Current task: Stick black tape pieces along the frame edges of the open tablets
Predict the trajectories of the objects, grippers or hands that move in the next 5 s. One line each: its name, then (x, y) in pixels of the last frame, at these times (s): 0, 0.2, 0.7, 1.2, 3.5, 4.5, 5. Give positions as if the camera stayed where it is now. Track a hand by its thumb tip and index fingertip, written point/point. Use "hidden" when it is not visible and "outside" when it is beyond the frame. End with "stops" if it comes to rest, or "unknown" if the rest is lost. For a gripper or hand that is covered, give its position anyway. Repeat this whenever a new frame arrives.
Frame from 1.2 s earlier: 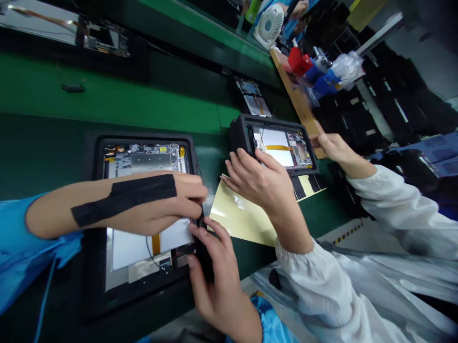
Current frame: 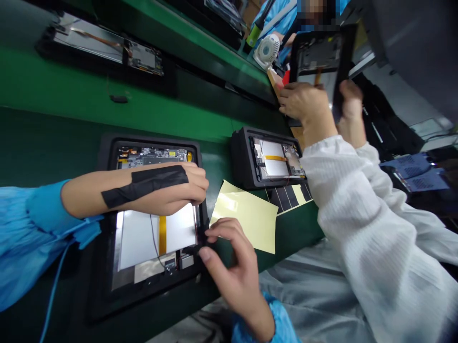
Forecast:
open tablet in black foam tray: (152, 219) (152, 219) (152, 219) (152, 219) (159, 204) (194, 5) (194, 5)
open tablet on dark foam pad: (107, 47) (107, 47) (107, 47) (107, 47) (107, 47) (107, 47) (208, 55)
left hand: (192, 193)/(186, 209) (191, 191)/(186, 207) (188, 189)/(189, 205) (188, 190)/(190, 207) (112, 200)/(107, 183) unknown
right hand: (202, 249)/(204, 238) (194, 240)/(206, 232) (196, 234)/(206, 226) (187, 219)/(198, 211) (323, 271)/(315, 259) unknown

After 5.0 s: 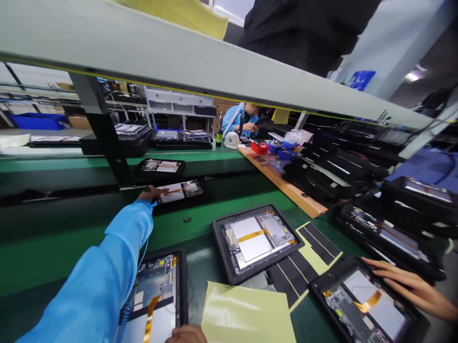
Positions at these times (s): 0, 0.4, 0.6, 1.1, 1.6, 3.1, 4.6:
open tablet on dark foam pad: (179, 190) (187, 189) (170, 187) outside outside (135, 340) (135, 340)

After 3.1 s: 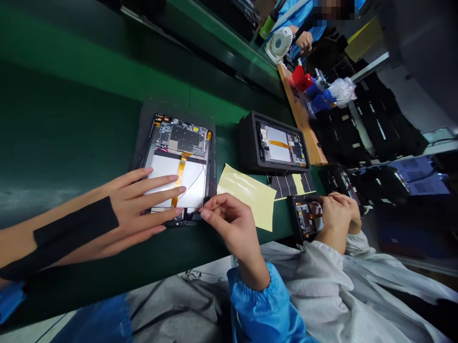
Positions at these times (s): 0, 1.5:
left hand: (164, 225)/(183, 213) (168, 239)/(176, 217)
right hand: (196, 213)/(203, 211) (186, 248)/(188, 225)

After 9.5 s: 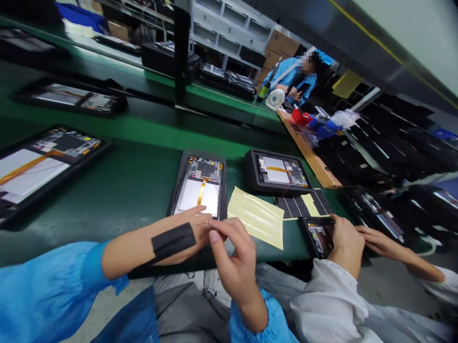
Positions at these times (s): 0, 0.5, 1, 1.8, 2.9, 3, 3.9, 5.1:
black tape strip: (156, 263) (171, 309) (181, 293) (198, 249) (256, 192) (248, 194) (221, 211) (222, 211)
right hand: (212, 232)/(203, 224) outside/(134, 330) (155, 322)/(146, 330) (194, 300)/(198, 295) (252, 210)/(252, 193) (244, 212)/(249, 194) (218, 233)/(224, 208) (218, 231)/(222, 211)

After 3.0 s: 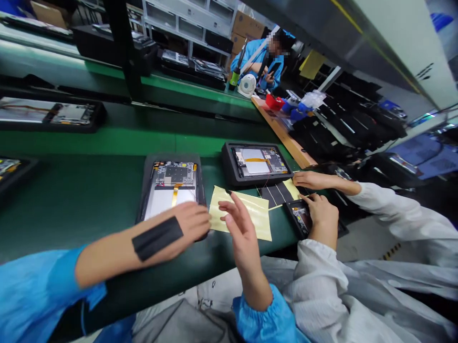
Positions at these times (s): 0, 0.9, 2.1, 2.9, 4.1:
black tape strip: (229, 192) (204, 218) (206, 216) (205, 211) (203, 207)
right hand: (225, 214)/(229, 193) (202, 242)/(203, 214) (201, 240)/(200, 219) (202, 241)/(198, 217) (202, 216)/(202, 210)

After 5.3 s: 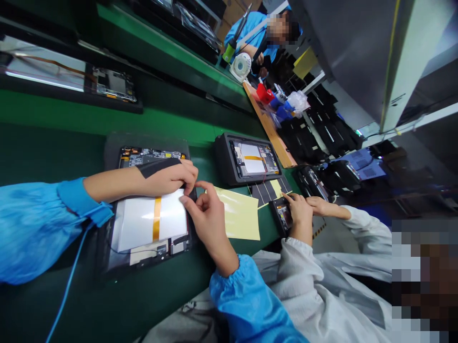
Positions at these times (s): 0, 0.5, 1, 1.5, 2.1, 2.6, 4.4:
left hand: (183, 182)/(182, 196) (184, 180)/(184, 197) (193, 193)/(184, 196) (189, 193)/(182, 200) (186, 193)/(181, 200) (185, 191)/(188, 194) (121, 226)/(103, 195)
right hand: (182, 195)/(188, 187) (192, 220)/(184, 208) (200, 220)/(193, 212) (191, 224)/(190, 208) (191, 223)/(184, 211) (191, 224)/(184, 212) (176, 220)/(184, 196)

